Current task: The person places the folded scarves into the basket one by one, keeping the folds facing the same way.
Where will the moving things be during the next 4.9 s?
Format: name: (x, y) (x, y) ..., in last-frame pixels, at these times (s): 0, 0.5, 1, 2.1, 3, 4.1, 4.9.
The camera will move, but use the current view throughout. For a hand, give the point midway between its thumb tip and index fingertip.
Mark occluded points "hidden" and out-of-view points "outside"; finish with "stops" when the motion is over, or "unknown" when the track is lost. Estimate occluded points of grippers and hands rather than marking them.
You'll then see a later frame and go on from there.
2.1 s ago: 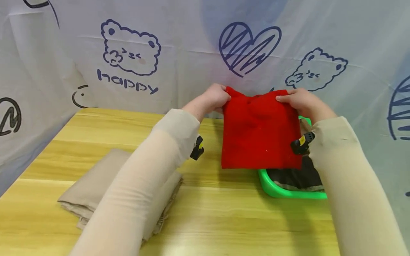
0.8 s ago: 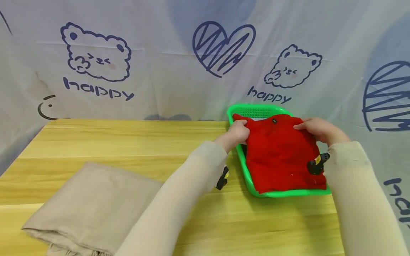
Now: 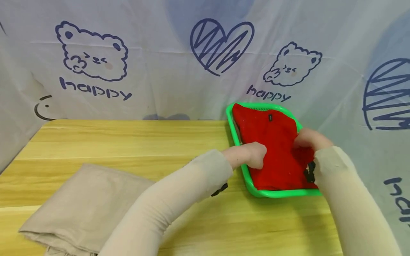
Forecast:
beige fringed folded scarf: (92, 212) (92, 212) (92, 212) (105, 219) (149, 183) (157, 167) (173, 157)
left hand: (256, 161) (260, 166) (251, 151) (114, 190) (152, 162) (145, 164) (161, 154)

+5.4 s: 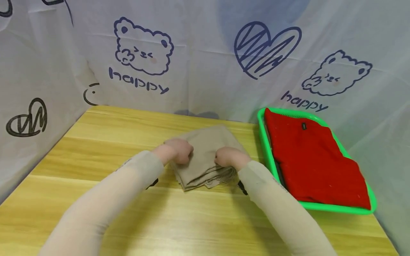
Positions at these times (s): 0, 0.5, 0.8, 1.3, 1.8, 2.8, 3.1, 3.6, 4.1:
beige fringed folded scarf: (206, 155) (211, 158) (210, 157) (212, 158) (212, 158) (211, 149) (213, 142) (221, 134) (238, 129)
left hand: (188, 156) (200, 154) (198, 152) (199, 154) (186, 150) (192, 139) (193, 132) (197, 124) (212, 117)
right hand: (215, 160) (218, 149) (219, 154) (220, 151) (229, 147) (226, 139) (228, 135) (236, 126) (253, 120)

